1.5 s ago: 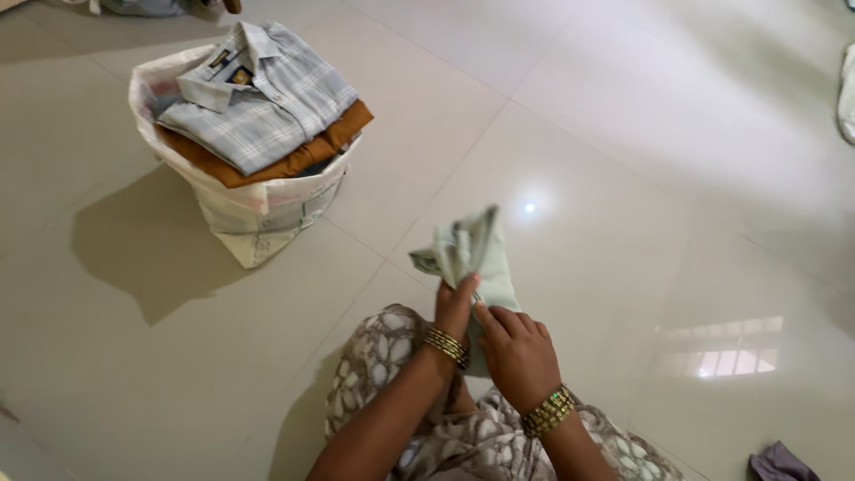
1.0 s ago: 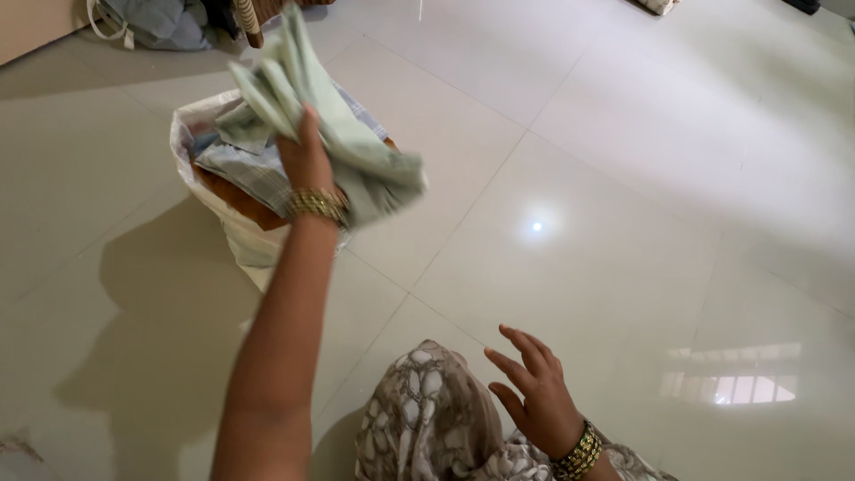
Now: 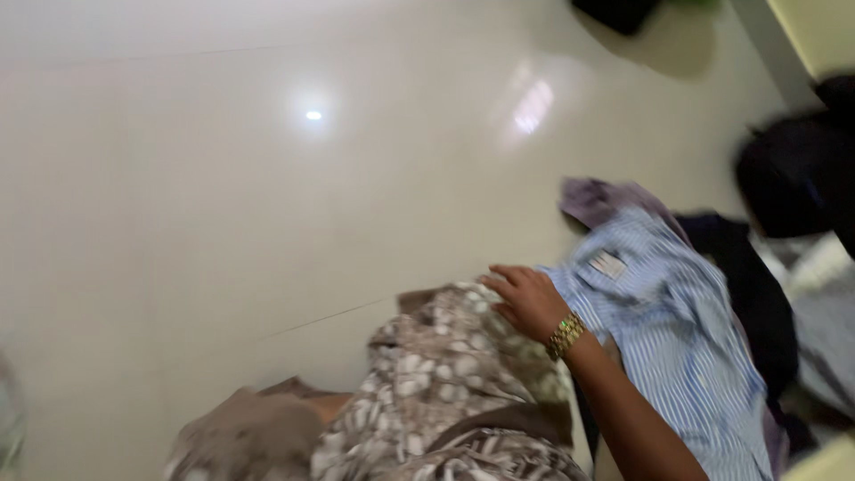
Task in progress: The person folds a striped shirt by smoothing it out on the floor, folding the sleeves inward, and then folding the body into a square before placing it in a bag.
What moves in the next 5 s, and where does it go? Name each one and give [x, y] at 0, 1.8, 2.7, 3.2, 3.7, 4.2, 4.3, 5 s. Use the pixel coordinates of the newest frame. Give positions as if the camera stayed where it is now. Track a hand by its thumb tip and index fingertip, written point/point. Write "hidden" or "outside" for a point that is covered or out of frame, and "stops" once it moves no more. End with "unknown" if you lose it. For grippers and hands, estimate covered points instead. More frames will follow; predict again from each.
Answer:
blue and white striped shirt: [665, 327] [746, 304] [430, 242] [393, 272] [442, 232] [428, 210] [433, 208] [446, 223]
left hand: [21, 320]/outside [383, 316]/[360, 293] [343, 293]/[343, 299] [251, 254]/[230, 221] [254, 262]/[220, 240] [349, 287]/[326, 297] [353, 286]/[334, 304] [318, 273]/[313, 277]
right hand: [494, 308]/[483, 280] [645, 146]/[665, 107] [421, 292]/[417, 294] [495, 190]/[481, 181] [564, 217]/[585, 208] [420, 254]/[416, 217] [415, 258]/[405, 222] [441, 271]/[443, 265]

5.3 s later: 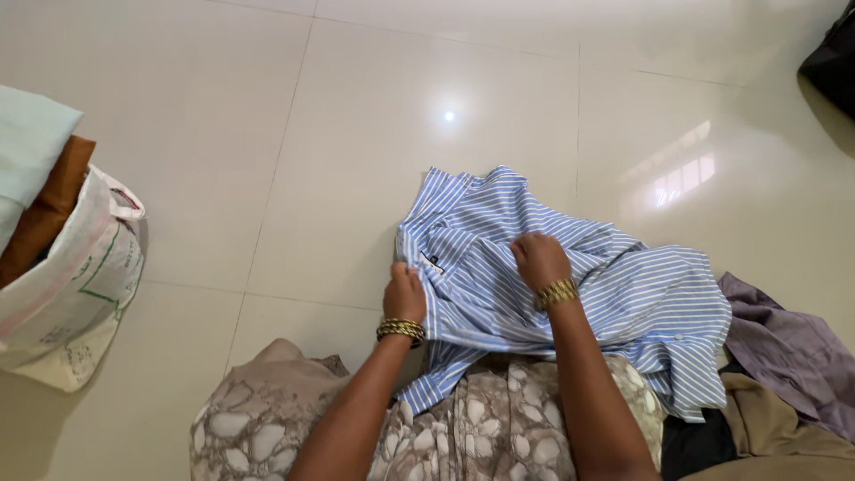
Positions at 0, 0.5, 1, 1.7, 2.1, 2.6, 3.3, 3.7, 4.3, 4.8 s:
blue and white striped shirt: [572, 278] [555, 264] [534, 262] [546, 253] [548, 257] [503, 284] [533, 279] [520, 282] [517, 279] [527, 282]
left hand: [414, 270]/[407, 268] [441, 291]/[428, 280] [382, 248]/[380, 247] [455, 265]/[460, 252] [404, 235]/[406, 227] [333, 218]/[331, 218] [408, 238]/[405, 235] [422, 244]/[410, 226] [446, 256]/[434, 247] [425, 253]/[413, 257]
right hand: [510, 248]/[514, 250] [454, 189]/[435, 182] [548, 179]/[553, 174] [463, 266]/[461, 259] [482, 300]/[500, 287] [619, 300]/[640, 288] [441, 312]/[457, 236] [449, 272]/[442, 261] [446, 281]/[441, 273] [468, 276]/[469, 279]

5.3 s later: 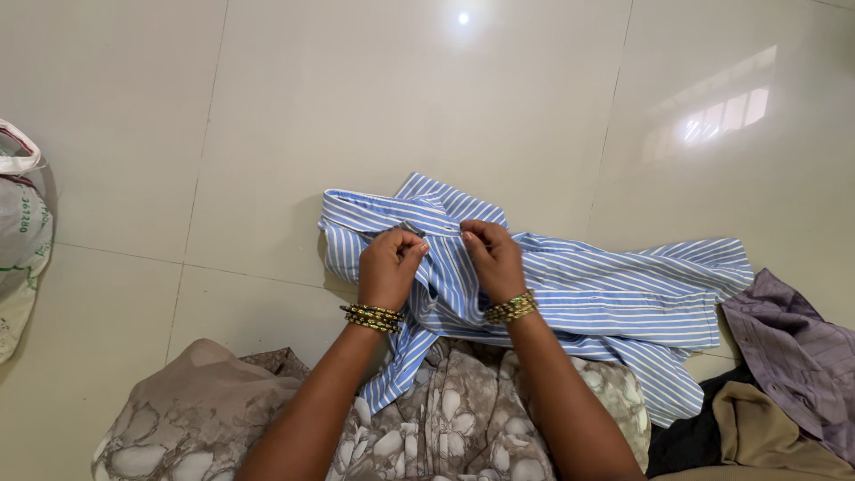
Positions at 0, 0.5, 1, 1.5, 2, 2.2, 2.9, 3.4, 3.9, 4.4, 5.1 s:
blue and white striped shirt: [537, 278] [532, 284] [542, 285] [565, 310] [549, 345] [547, 329] [551, 308] [549, 309] [548, 305] [548, 307] [548, 299]
left hand: [425, 245]/[418, 249] [430, 253]/[425, 249] [434, 248]/[428, 246] [442, 280]/[436, 279] [441, 334]/[444, 335] [447, 337]/[449, 338] [451, 325]/[451, 323] [449, 318]/[447, 313] [458, 316]/[453, 309] [453, 307]/[449, 306] [451, 310]/[451, 305]
right hand: [466, 237]/[467, 230] [440, 242]/[438, 240] [455, 246]/[459, 245] [474, 286]/[485, 286] [452, 373]/[461, 367] [463, 353]/[467, 349] [466, 321]/[464, 316] [470, 322]/[463, 314] [459, 331]/[465, 331] stops

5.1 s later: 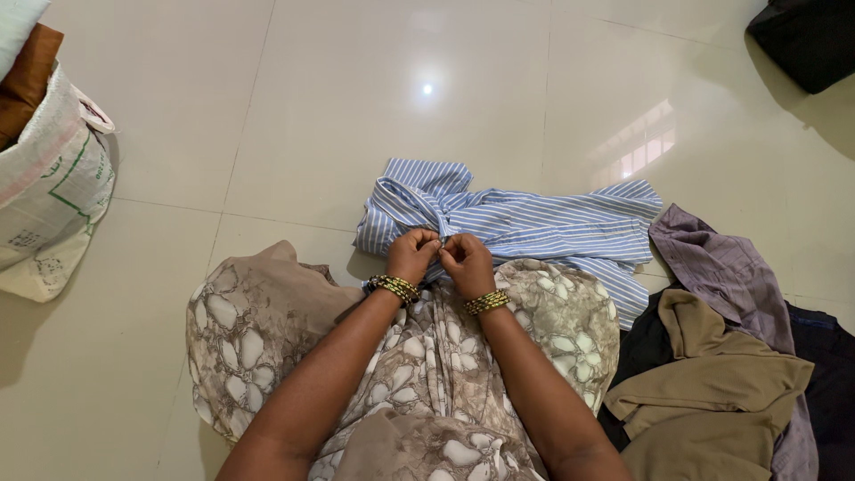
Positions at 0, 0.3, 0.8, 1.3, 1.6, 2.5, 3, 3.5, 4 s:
left hand: [439, 242]/[438, 241] [442, 244]/[439, 240] [438, 239]/[433, 239] [435, 242]/[428, 240] [432, 240]/[422, 241] [426, 208]/[421, 199] [438, 237]/[435, 221] [428, 229]/[431, 222] [437, 232]/[435, 224]
right hand: [443, 252]/[449, 250] [444, 251]/[451, 248] [442, 248]/[446, 250] [439, 251]/[446, 250] [442, 246]/[444, 249] [447, 231]/[443, 225] [457, 215]/[449, 216] [456, 227]/[458, 224] [445, 230]/[451, 227]

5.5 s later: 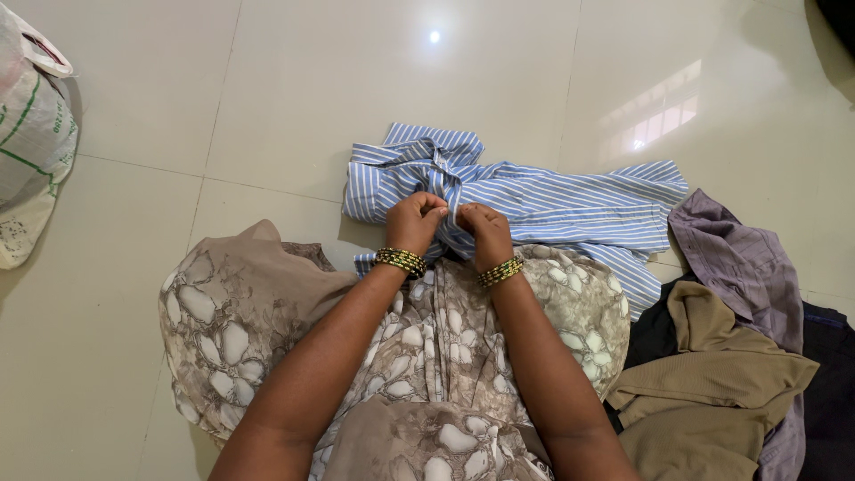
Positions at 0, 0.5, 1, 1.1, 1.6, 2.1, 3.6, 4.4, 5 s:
left hand: [444, 209]/[442, 206] [446, 208]/[445, 207] [447, 212]/[442, 210] [446, 211]/[441, 209] [443, 210]/[438, 210] [437, 210]/[431, 207] [425, 213]/[440, 209] [426, 199]/[419, 192] [451, 217]/[448, 211]
right hand: [463, 209]/[458, 217] [452, 217]/[456, 218] [450, 219]/[455, 218] [449, 219]/[455, 217] [447, 222]/[452, 219] [448, 219]/[447, 221] [490, 196]/[493, 195] [451, 221]/[455, 219] [461, 223]/[462, 206]

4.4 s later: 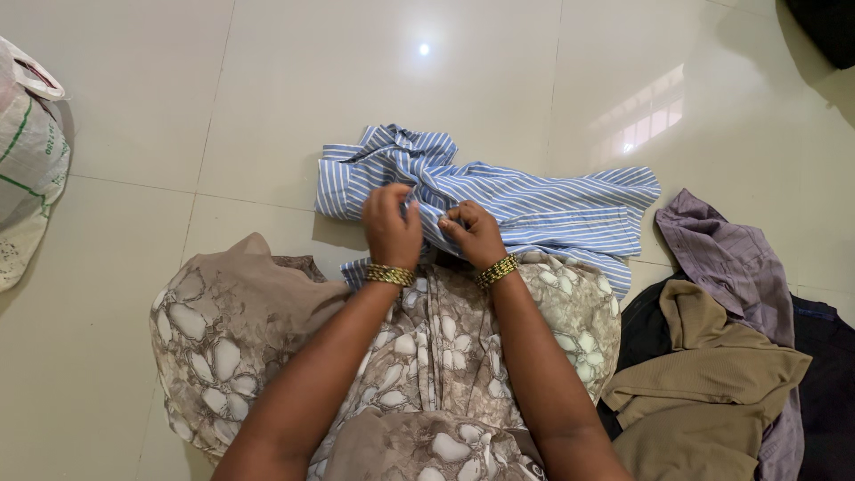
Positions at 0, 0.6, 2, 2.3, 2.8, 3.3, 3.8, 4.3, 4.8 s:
left hand: [416, 205]/[408, 197] [441, 222]/[438, 215] [445, 222]/[443, 222] [443, 219]/[440, 218] [438, 222]/[438, 218] [442, 219]/[437, 217] stops
right hand: [442, 225]/[446, 223] [452, 227]/[452, 210] [455, 229]/[453, 228] [461, 224]/[454, 225] [449, 228]/[451, 227] [447, 225]/[452, 226] [444, 229]/[450, 227] stops

